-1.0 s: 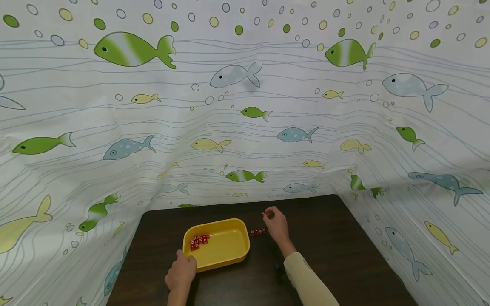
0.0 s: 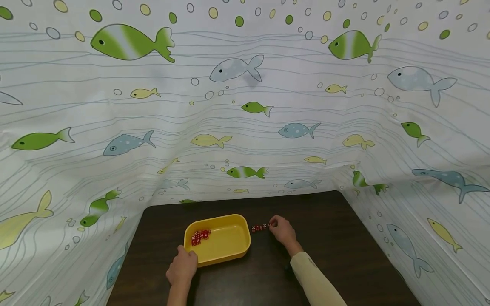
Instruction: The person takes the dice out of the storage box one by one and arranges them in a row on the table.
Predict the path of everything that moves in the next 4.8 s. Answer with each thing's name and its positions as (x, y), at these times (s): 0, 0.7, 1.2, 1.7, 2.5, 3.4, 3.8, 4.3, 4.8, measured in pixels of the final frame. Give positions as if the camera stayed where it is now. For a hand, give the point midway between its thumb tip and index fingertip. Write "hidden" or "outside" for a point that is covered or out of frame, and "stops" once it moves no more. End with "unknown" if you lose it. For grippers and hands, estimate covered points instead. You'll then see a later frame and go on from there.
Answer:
right hand: (267, 228) (266, 225) (249, 217) (217, 228) (207, 233) stops

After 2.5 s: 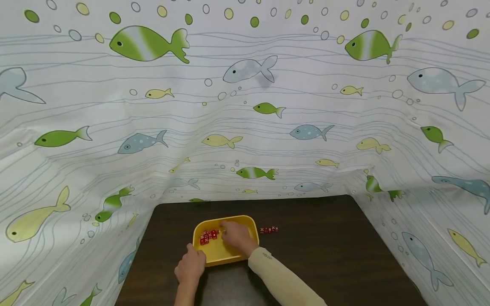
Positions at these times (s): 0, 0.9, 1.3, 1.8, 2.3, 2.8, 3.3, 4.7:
red die with white dots: hidden hidden (219, 232) (220, 232) (221, 231) (225, 227) (233, 222) (271, 215)
right hand: (216, 233) (214, 234) (214, 237) (214, 239) (215, 236) (218, 233) (224, 227) (262, 216)

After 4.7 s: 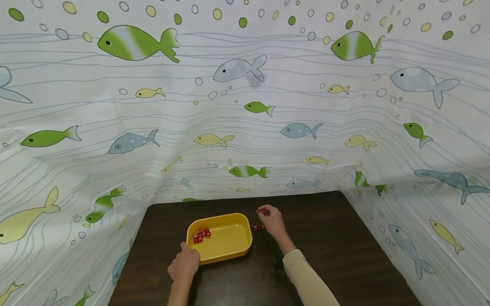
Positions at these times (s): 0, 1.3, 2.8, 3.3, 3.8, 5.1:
red die with white dots: (263, 212) (276, 224) hidden (273, 225) stops
right hand: (255, 214) (270, 226) (244, 215) (221, 230) (211, 233) (204, 237)

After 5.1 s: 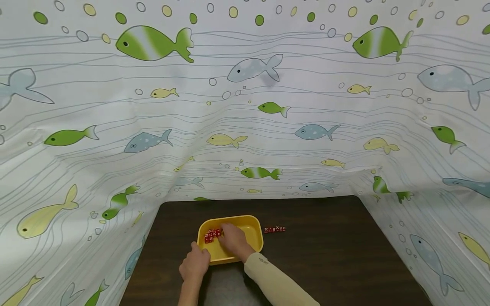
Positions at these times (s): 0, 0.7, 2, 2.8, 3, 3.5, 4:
red die with white dots: (219, 232) (218, 234) (235, 221) (246, 218) (253, 217) (273, 211) (289, 218)
right hand: (214, 238) (213, 240) (228, 225) (241, 221) (248, 218) (269, 214) (286, 220)

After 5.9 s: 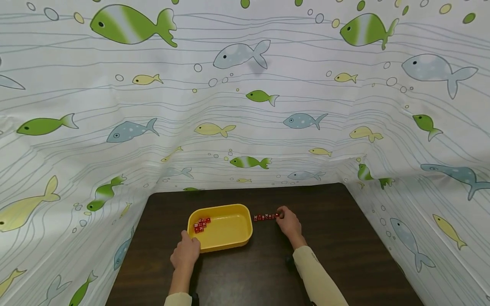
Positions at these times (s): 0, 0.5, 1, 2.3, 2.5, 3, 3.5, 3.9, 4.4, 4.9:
red die with white dots: (208, 220) (208, 220) (208, 220) (208, 220) (208, 220) (208, 220) (208, 220) (208, 221) (213, 221) (220, 214)
right hand: (274, 216) (280, 210) (253, 203) (206, 220) (205, 221) (202, 223) (201, 226) (203, 227) (205, 226) (213, 219)

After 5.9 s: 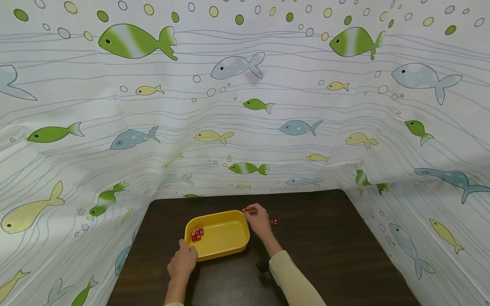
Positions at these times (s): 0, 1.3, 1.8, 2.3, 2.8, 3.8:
red die with white dots: (246, 211) (282, 212) (283, 220) (281, 219) stops
right hand: (241, 213) (278, 214) (278, 223) (276, 222) (278, 221) (224, 220)

